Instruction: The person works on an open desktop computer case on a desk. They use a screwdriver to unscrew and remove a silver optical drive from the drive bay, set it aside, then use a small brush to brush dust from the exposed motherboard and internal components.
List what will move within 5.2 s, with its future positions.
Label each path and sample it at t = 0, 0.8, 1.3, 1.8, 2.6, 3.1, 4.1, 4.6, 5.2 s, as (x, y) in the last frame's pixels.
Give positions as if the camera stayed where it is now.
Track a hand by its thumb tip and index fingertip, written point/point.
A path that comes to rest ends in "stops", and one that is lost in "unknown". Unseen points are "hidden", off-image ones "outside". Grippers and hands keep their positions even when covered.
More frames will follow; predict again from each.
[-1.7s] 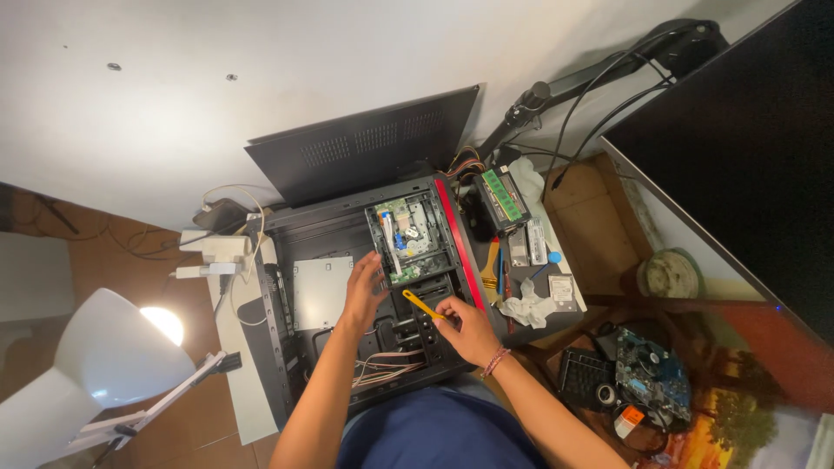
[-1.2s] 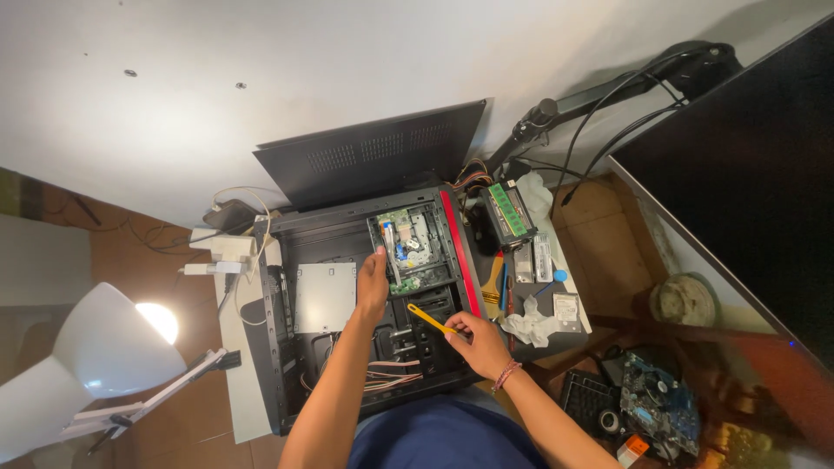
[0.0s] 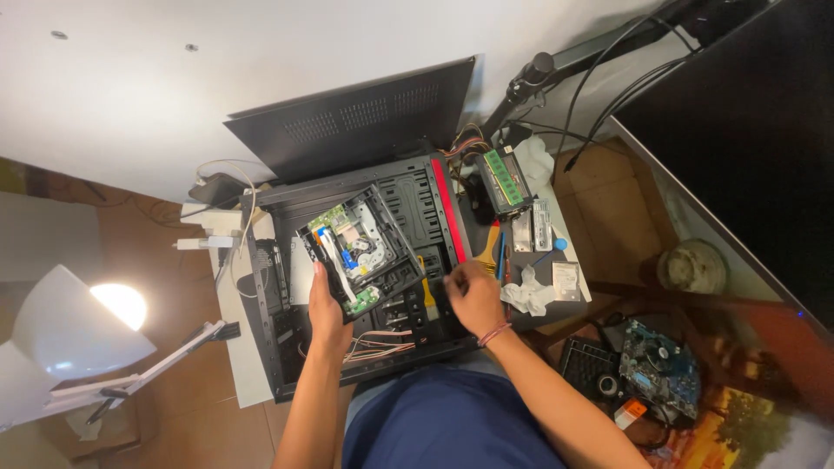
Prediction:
opened optical drive with exposed circuit board: (360, 253) (384, 273) (399, 281) (380, 296) (320, 339) (303, 357) (301, 350) (314, 329) (316, 328)
small blue-handled brush: (502, 259) (498, 249) (476, 240) (461, 251) (424, 279) (272, 342) (280, 364) (262, 357) (272, 340)
left hand: (317, 265)/(340, 252) (337, 293)/(357, 283) (346, 301)/(368, 298) (308, 316)/(337, 297) (271, 365)/(308, 317) (265, 388)/(300, 327) (262, 375)/(297, 321) (273, 360)/(300, 315) (275, 348)/(305, 313)
right hand: (448, 278)/(455, 279) (490, 266)/(501, 264) (484, 257)/(480, 232) (430, 262)/(437, 285) (415, 292)/(414, 264) (248, 347)/(255, 324) (253, 364)/(253, 351) (241, 371)/(240, 362) (248, 358)/(250, 347)

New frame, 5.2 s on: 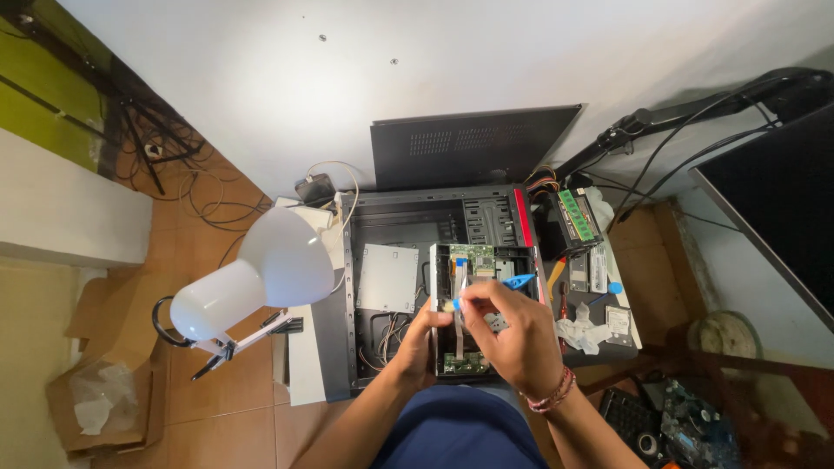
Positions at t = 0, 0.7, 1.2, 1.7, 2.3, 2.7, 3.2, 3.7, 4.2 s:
small blue-handled brush: (490, 293) (482, 309) (478, 307) (469, 307) (468, 296) (499, 282) (465, 292) (493, 263) (480, 262)
left hand: (445, 318)/(461, 293) (427, 296)/(476, 312) (423, 290)/(470, 304) (420, 292)/(454, 298) (427, 294)/(462, 308) (426, 298)/(470, 307) (447, 334)/(459, 301) (452, 338)/(464, 303) (455, 341)/(465, 303)
right hand: (462, 309)/(466, 298) (457, 324)/(463, 314) (455, 328)/(461, 321) (449, 325)/(455, 320) (449, 320)/(453, 312) (471, 292)/(473, 287) (446, 302)/(451, 297) (473, 266)/(477, 260) (459, 273)/(461, 267)

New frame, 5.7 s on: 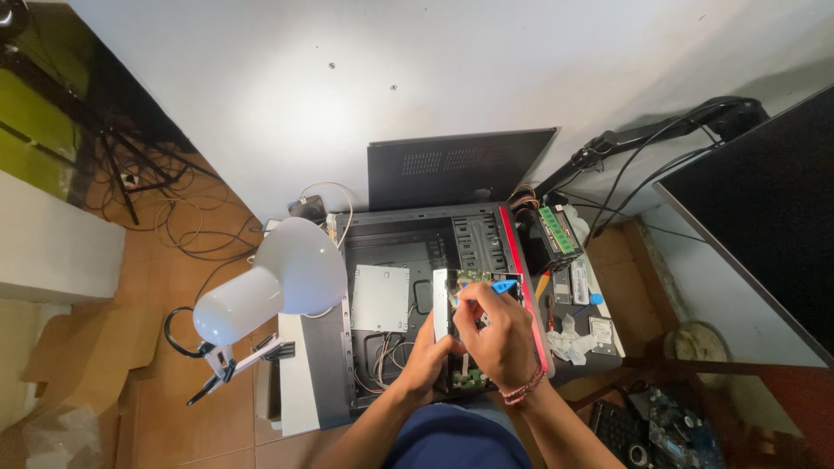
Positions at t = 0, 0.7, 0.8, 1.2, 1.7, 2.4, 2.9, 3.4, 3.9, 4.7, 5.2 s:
opened optical drive with exposed circuit board: (482, 331) (476, 324) (476, 324) (470, 321) (483, 322) (546, 307) (547, 307) (551, 307) (516, 309) (504, 314) (516, 312)
small blue-handled brush: (482, 293) (479, 304) (489, 309) (581, 282) (535, 283) (588, 263) (601, 242) (623, 217) (559, 237) (557, 249) (576, 243)
left hand: (455, 346)/(464, 305) (448, 342)/(454, 308) (448, 342)/(454, 308) (435, 334)/(446, 304) (457, 328)/(463, 299) (530, 319)/(517, 283) (536, 334)/(524, 300) (536, 335)/(516, 284) (498, 332)/(487, 287) (483, 336)/(478, 293) (498, 334)/(488, 287)
right hand: (460, 302)/(464, 297) (461, 316)/(465, 309) (468, 327)/(472, 321) (567, 297)/(554, 286) (527, 304)/(515, 299) (585, 286)/(568, 279) (612, 259)/(593, 225) (619, 226)/(605, 221) (558, 241)/(548, 236) (548, 253)/(542, 247) (568, 247)/(561, 241)

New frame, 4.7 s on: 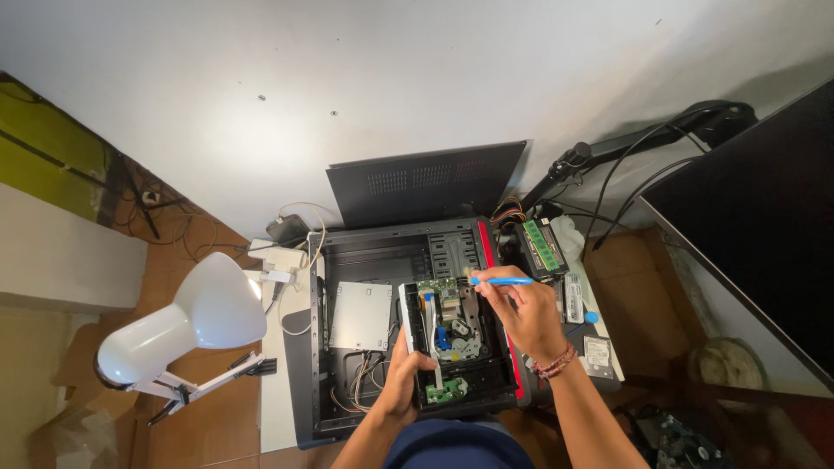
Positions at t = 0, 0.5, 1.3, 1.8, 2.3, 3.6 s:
opened optical drive with exposed circuit board: (455, 343) (465, 342) (485, 334) (481, 330) (480, 330) (471, 327)
small blue-handled brush: (498, 280) (519, 274) (539, 284) (531, 281) (535, 273) (536, 285)
left hand: (428, 366)/(432, 320) (441, 365)/(441, 314) (463, 357)/(460, 306) (460, 355)/(454, 302) (459, 356)/(453, 302) (454, 354)/(446, 303)
right hand: (487, 285)/(483, 277) (509, 279)/(505, 272) (526, 291)/(519, 291) (521, 290)/(515, 288) (519, 283)/(512, 279) (516, 286)/(508, 278)

